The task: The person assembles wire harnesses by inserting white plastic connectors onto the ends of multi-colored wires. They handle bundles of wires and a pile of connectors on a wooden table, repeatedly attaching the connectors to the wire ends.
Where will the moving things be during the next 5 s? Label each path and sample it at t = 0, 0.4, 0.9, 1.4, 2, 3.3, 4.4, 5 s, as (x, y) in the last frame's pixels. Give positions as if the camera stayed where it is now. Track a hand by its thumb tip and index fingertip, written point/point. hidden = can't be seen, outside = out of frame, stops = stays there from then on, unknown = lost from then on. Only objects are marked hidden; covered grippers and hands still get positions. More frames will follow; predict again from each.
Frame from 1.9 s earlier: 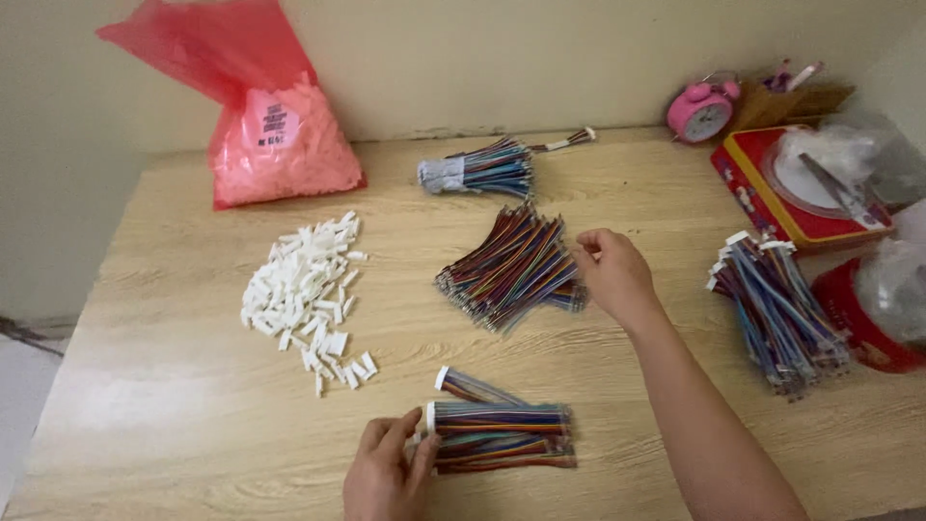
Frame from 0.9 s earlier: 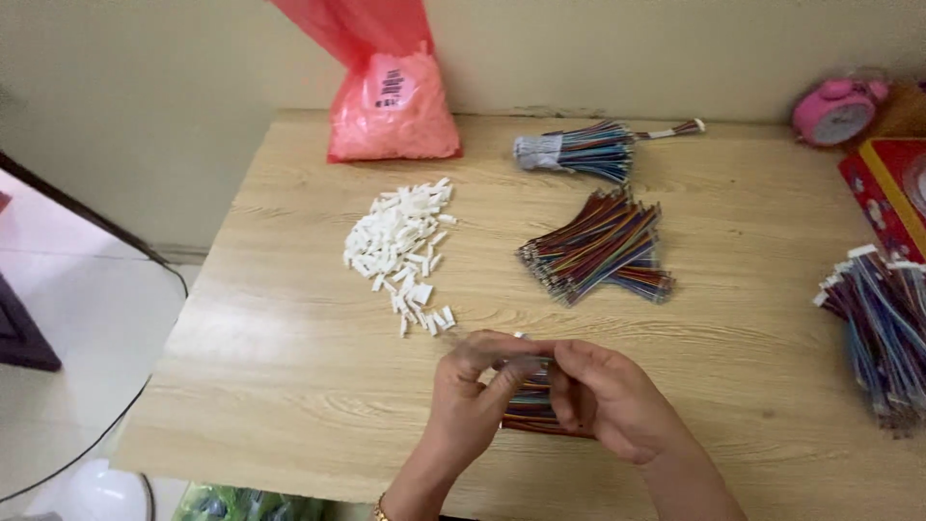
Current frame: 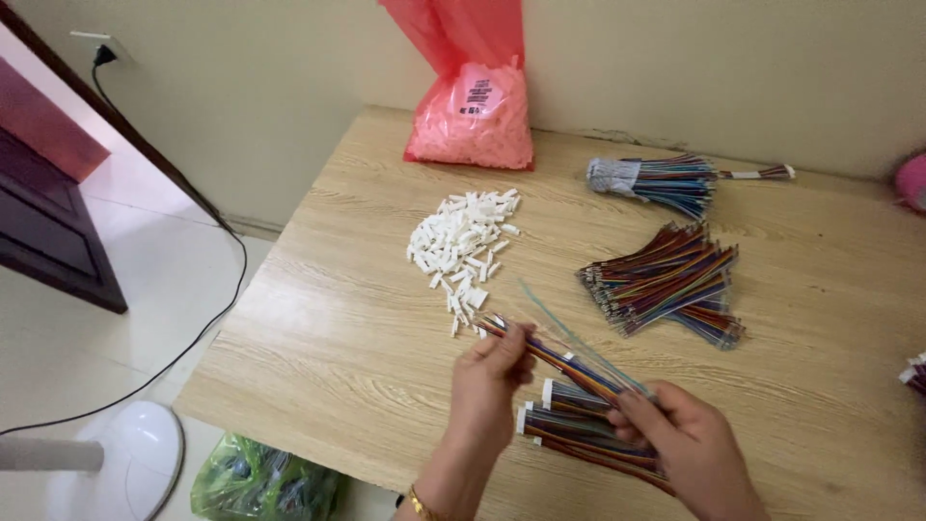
small bunch of multi-colored wires: (574, 362) (562, 368) (587, 379) (609, 389) (612, 394) (631, 378) (644, 382) (636, 385)
left hand: (516, 330)/(533, 334) (521, 331)/(530, 343) (553, 358)/(565, 363) (569, 367)/(580, 360) (559, 363)/(572, 364) (537, 355)/(559, 353) (508, 321)/(500, 317) (532, 354)/(537, 337)
right hand: (634, 398)/(619, 408) (641, 378)/(648, 360) (573, 376)/(573, 360) (582, 387)/(572, 379) (586, 391)/(584, 397) (586, 375)/(579, 388) (598, 376)/(593, 389) (586, 387)/(588, 403)

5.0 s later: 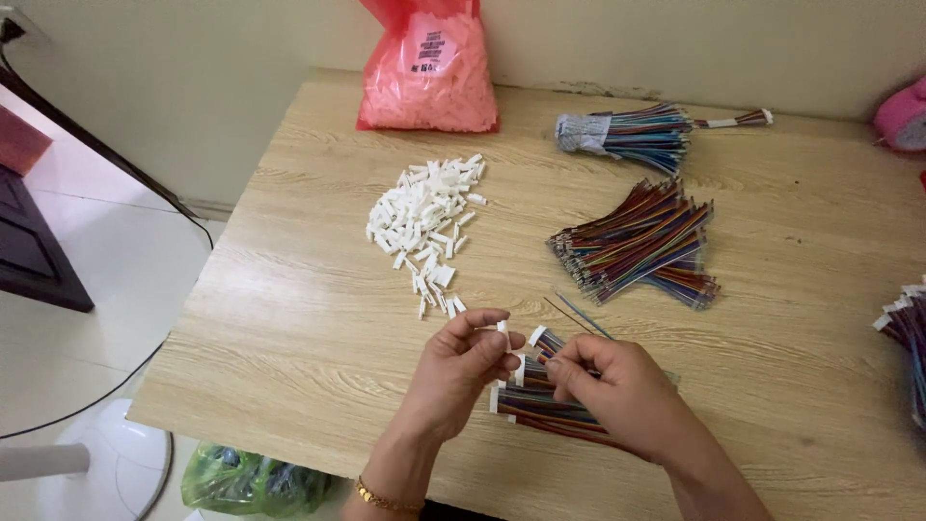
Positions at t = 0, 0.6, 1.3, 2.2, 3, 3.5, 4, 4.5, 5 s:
small bunch of multi-colored wires: (608, 360) (614, 372) (615, 374) (626, 370) (625, 375) (632, 376) (634, 379) (636, 377) (641, 375)
white plastic connector: (503, 336) (525, 365) (524, 363) (530, 362) (531, 364) (536, 364) (540, 367) stops
left hand: (499, 336)/(504, 317) (513, 360)/(526, 344) (512, 356)/(526, 343) (520, 361)/(530, 347) (524, 364)/(533, 349) (530, 366)/(538, 350) (533, 367)/(542, 353) (533, 367)/(540, 352) (539, 371)/(545, 355)
right hand: (556, 366)/(559, 382) (545, 379)/(559, 395) (545, 381)/(562, 397) (551, 380)/(570, 398) (557, 382)/(568, 396) (554, 382)/(570, 394) (566, 384)/(577, 397) (563, 379)/(574, 382) (560, 384)/(570, 383)

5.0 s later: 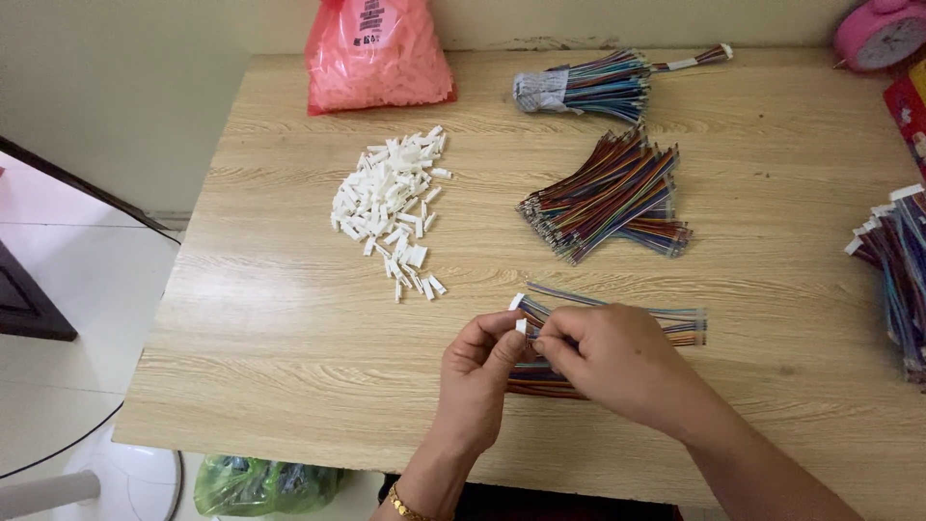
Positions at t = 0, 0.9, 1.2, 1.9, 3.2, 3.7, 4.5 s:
small bunch of multi-colored wires: (616, 324) (601, 332) (600, 317) (597, 322) (592, 331) stops

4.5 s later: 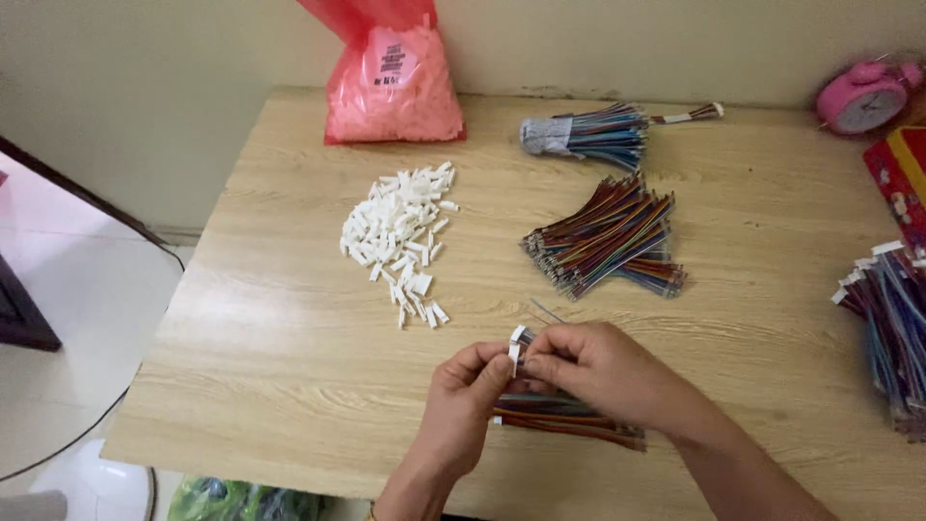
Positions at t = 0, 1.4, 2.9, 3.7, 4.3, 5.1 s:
small bunch of multi-colored wires: (593, 360) (544, 326) (506, 319) (581, 376) (586, 377) (597, 373)
white plastic connector: (514, 357) (469, 335) (431, 331) (494, 364) (495, 364) (502, 366)
left hand: (507, 358)/(521, 353) (457, 336)/(469, 329) (428, 332)/(438, 329) (480, 357)/(492, 345) (482, 356)/(494, 344) (493, 364)/(502, 350)
right hand: (532, 364)/(536, 372) (621, 327)/(611, 298) (520, 372)/(531, 364) (510, 375)/(528, 369) (516, 370)/(535, 366) (511, 373)/(528, 373)

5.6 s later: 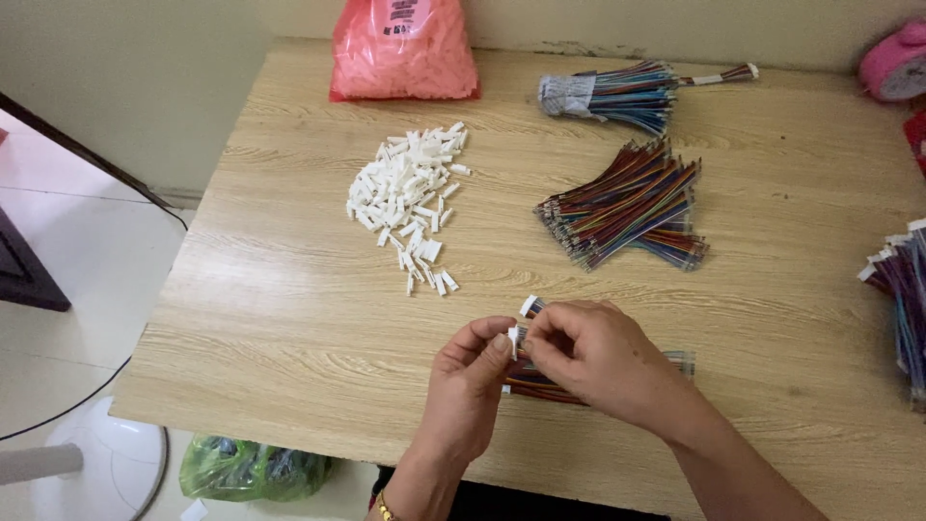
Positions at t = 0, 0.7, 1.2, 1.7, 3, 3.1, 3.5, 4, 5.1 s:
small bunch of multi-colored wires: (608, 355) (545, 311) (540, 304) (544, 299) (574, 346) (572, 347) (570, 354) (572, 339) (592, 357)
white plastic connector: (514, 342) (451, 307) (449, 307) (453, 302) hidden hidden hidden (512, 345) hidden
left hand: (502, 338)/(511, 324) (441, 310)/(445, 293) (439, 308)/(449, 288) (436, 302)/(442, 287) (553, 333)/(558, 338) (550, 335)/(556, 339) (552, 343)/(558, 347) (513, 335)/(512, 337) (518, 337)/(516, 334)
right hand: (528, 349)/(539, 344) (614, 314)/(612, 324) (620, 287)/(613, 299) (609, 288)/(598, 296) (574, 337)/(579, 336) (570, 335)/(578, 335) (571, 341)/(580, 340) (616, 326)/(616, 335) (549, 343)/(551, 340)

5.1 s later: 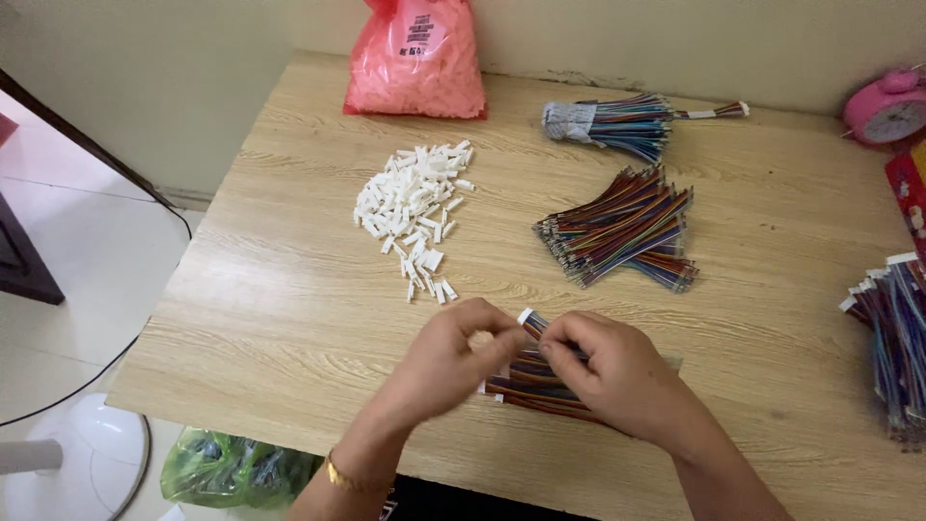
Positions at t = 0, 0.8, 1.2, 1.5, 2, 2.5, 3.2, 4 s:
small bunch of multi-colored wires: (586, 365) (562, 363) (565, 361) (575, 367) (587, 375) (591, 376) (598, 372) (605, 371)
left hand: (516, 342)/(514, 340) (533, 336)/(534, 336) (521, 326)/(528, 337) (509, 352)/(520, 351) (518, 345)/(532, 356) (515, 345)/(531, 351) (519, 341)/(537, 348) (529, 356)/(543, 352)
right hand: (546, 350)/(548, 348) (552, 341)/(554, 342) (547, 345)/(548, 350) (558, 337)/(564, 339) (553, 356)/(562, 359) stops

